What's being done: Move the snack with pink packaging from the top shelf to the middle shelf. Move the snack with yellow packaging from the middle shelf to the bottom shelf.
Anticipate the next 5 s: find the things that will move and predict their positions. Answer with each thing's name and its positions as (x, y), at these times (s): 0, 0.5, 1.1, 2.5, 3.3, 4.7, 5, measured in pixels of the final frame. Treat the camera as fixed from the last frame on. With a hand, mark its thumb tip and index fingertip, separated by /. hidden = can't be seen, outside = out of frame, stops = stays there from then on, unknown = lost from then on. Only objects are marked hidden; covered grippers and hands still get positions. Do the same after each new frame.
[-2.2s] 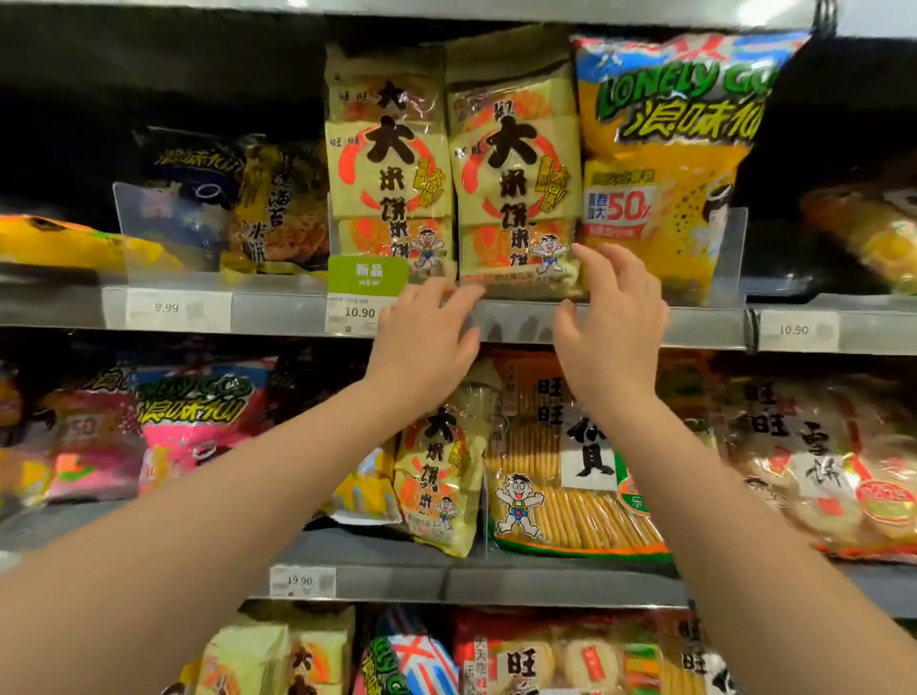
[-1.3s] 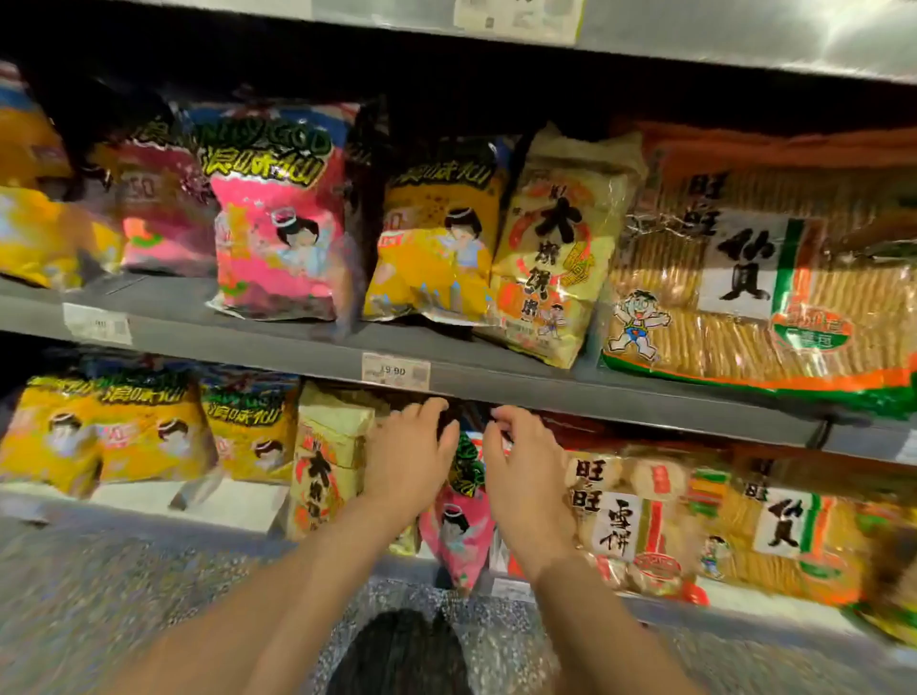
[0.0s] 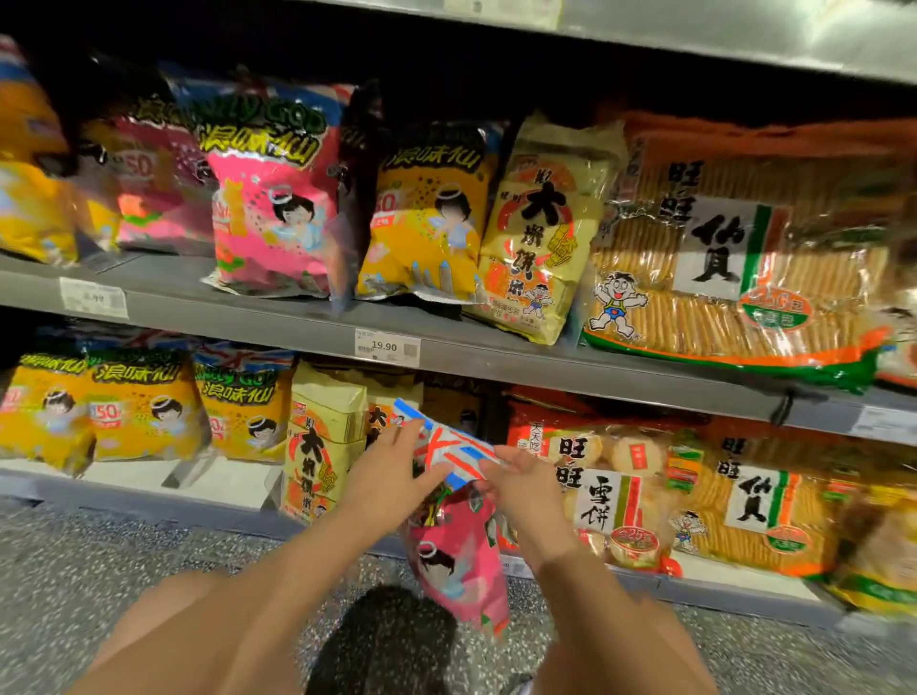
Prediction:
pink Lonely God snack bag: (456, 519) (287, 503) outside (108, 168) (131, 186) stops
left hand: (452, 455)/(423, 409) (261, 387)/(209, 331) (66, 226)/outside (142, 258)/(54, 197) (201, 251)/(155, 203) outside outside
right hand: (480, 463)/(482, 454) (319, 367)/(310, 348) (108, 91)/(96, 74) (112, 234)/(124, 178) (204, 250)/(220, 212) outside outside

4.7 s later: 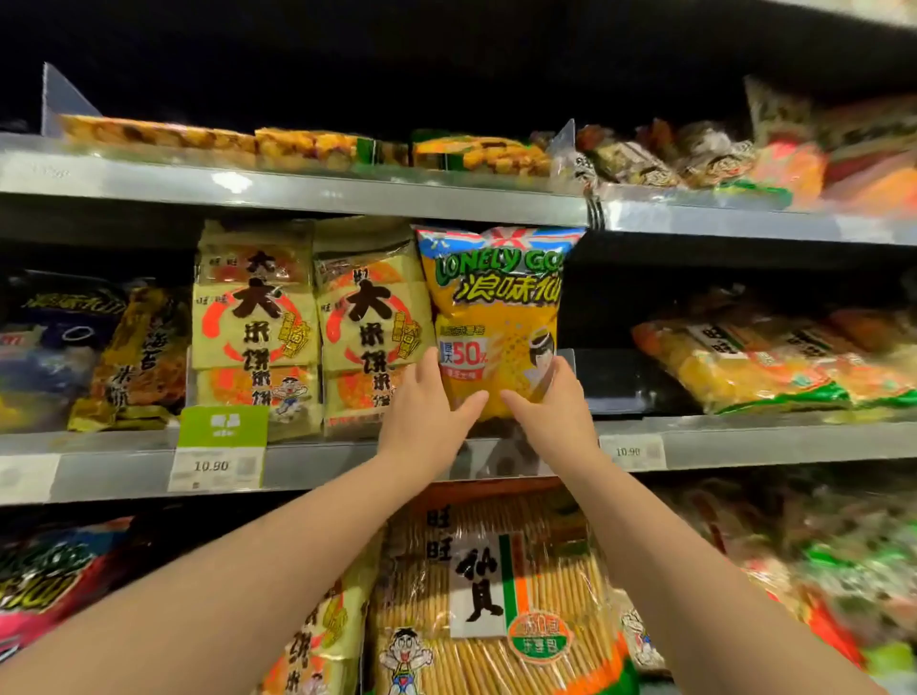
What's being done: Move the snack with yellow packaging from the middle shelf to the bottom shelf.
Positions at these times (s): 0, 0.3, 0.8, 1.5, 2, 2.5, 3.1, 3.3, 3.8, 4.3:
yellow Lonely God snack bag: (494, 318) (498, 309) (496, 293) (374, 361) (52, 584) outside outside outside outside outside
left hand: (484, 383)/(429, 335) (512, 382)/(443, 322) (515, 372)/(448, 312) (359, 481)/(295, 395) outside outside outside outside outside outside
right hand: (499, 384)/(529, 354) (494, 379)/(539, 351) (507, 375)/(561, 330) (389, 475)/(475, 420) outside/(193, 608) outside outside outside outside outside

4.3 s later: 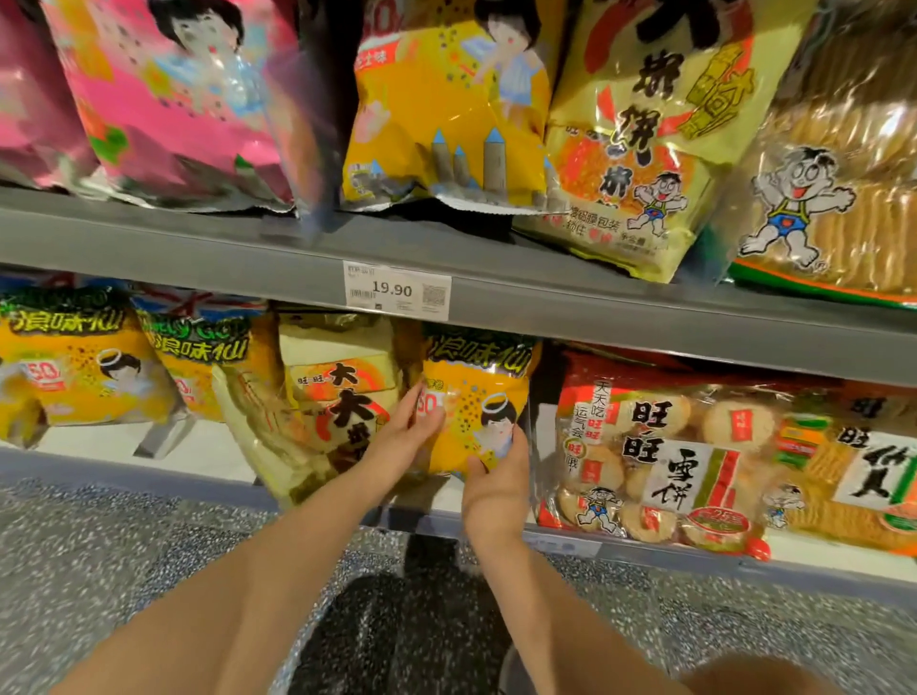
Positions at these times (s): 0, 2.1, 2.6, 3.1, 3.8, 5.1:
yellow Lonely God snack bag: (473, 401) (484, 425) stops
pale green rice cracker pack: (275, 437) (279, 408) (278, 423) (270, 462) (428, 484) (441, 452)
pale green rice cracker pack: (344, 398) hidden hidden (376, 351) (353, 423) (333, 406)
right hand: (474, 452)/(515, 423) (263, 433)/(334, 409) (259, 426)/(333, 411) (335, 432)/(341, 427) (472, 397)/(494, 382) (486, 391)/(484, 391)

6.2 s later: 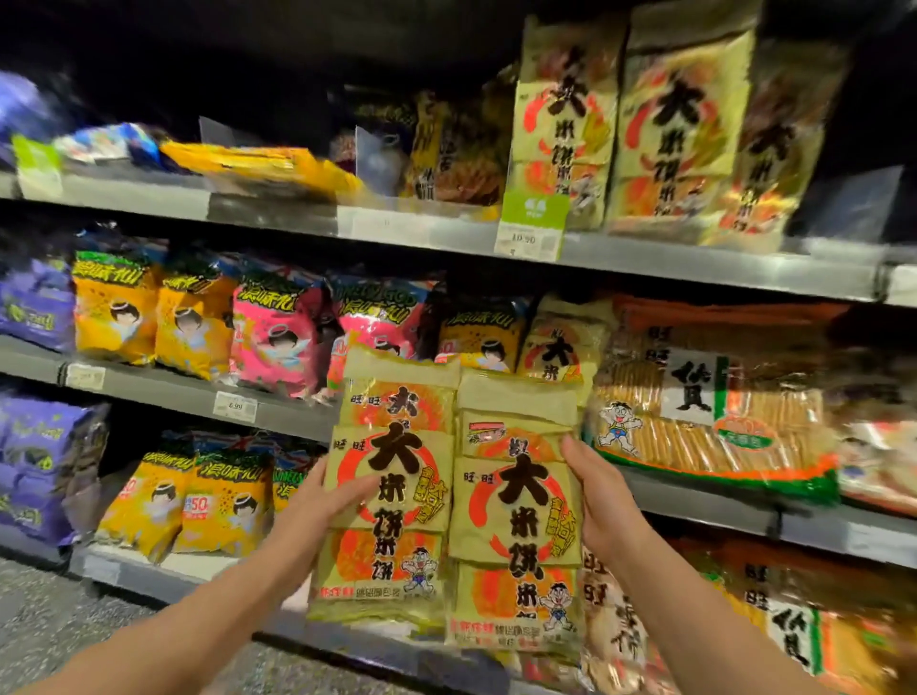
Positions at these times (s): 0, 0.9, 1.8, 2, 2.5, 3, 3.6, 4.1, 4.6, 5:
pale green rice cracker pack: (519, 509) (822, 266) (789, 272) (790, 273) (817, 300) (802, 312) (781, 313) (768, 309) (825, 282) (824, 177)
pale green rice cracker pack: (387, 490) (683, 203) (687, 136) (688, 132) (684, 127) (688, 128) (685, 131) (695, 122) stops
left hand: (389, 485)/(374, 457) (734, 151)/(636, 157) (707, 156)/(693, 133) (717, 209)/(719, 144) (709, 198)/(729, 120) (697, 212)/(737, 121) (647, 218)/(710, 148) (708, 218)/(734, 171) (820, 269)/(774, 213) (810, 164)/(757, 125)
right hand: (556, 443)/(539, 439) outside/(911, 182) (886, 181)/(855, 198) (890, 184)/(862, 199) (912, 208)/(888, 217) (893, 227)/(869, 229) (868, 234)/(843, 237) (852, 228)/(830, 235) outside (793, 275)/(910, 187)

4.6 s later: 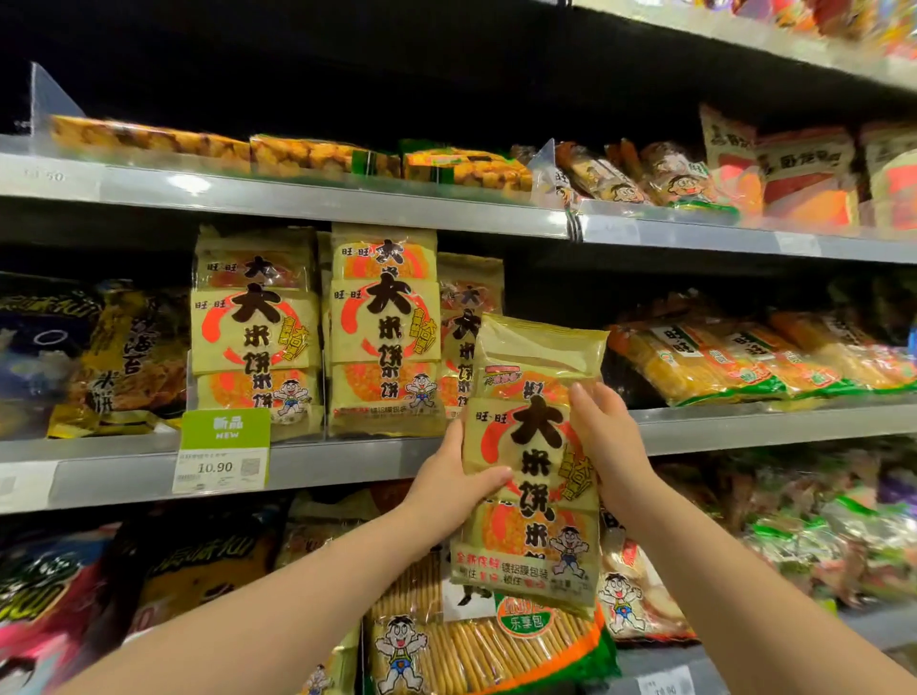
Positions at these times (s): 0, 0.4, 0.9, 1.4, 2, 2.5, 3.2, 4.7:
pale green rice cracker pack: (532, 461) (503, 368) (493, 338) (495, 330) (484, 325) stops
pale green rice cracker pack: (322, 552) (322, 552) (322, 552) (322, 552) (322, 552) (310, 602) (272, 591) (509, 434)
left hand: (515, 463)/(473, 404) (484, 364)/(439, 327) (487, 420)/(480, 362) (451, 401)/(460, 380) (453, 465)/(459, 448) (314, 614)/(282, 573) (278, 653)/(243, 596) (517, 529)/(475, 431)
right hand: (566, 385)/(574, 382) (499, 470)/(557, 379) (503, 404)/(535, 346) (491, 394)/(486, 376) (457, 479)/(456, 465) (315, 639)/(369, 572) (267, 647)/(303, 567) (509, 493)/(553, 420)

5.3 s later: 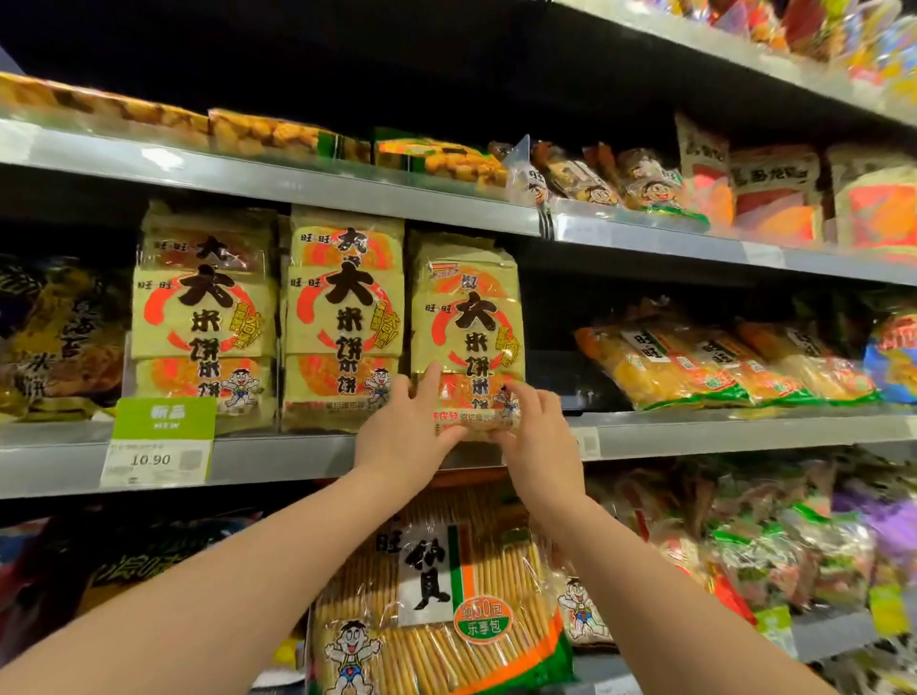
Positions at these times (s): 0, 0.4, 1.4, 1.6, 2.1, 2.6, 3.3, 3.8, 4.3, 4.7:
pale green rice cracker pack: (467, 337) (459, 318) (464, 338) stops
left hand: (468, 413)/(435, 345) (451, 395)/(430, 319) (411, 432)/(432, 388) (399, 460)/(410, 422) (211, 674)/(214, 633) outside outside outside outside outside
right hand: (495, 423)/(508, 374) (487, 397)/(495, 350) (500, 437)/(490, 393) (468, 457)/(457, 420) (290, 643)/(293, 616) outside outside outside outside outside/(203, 674)

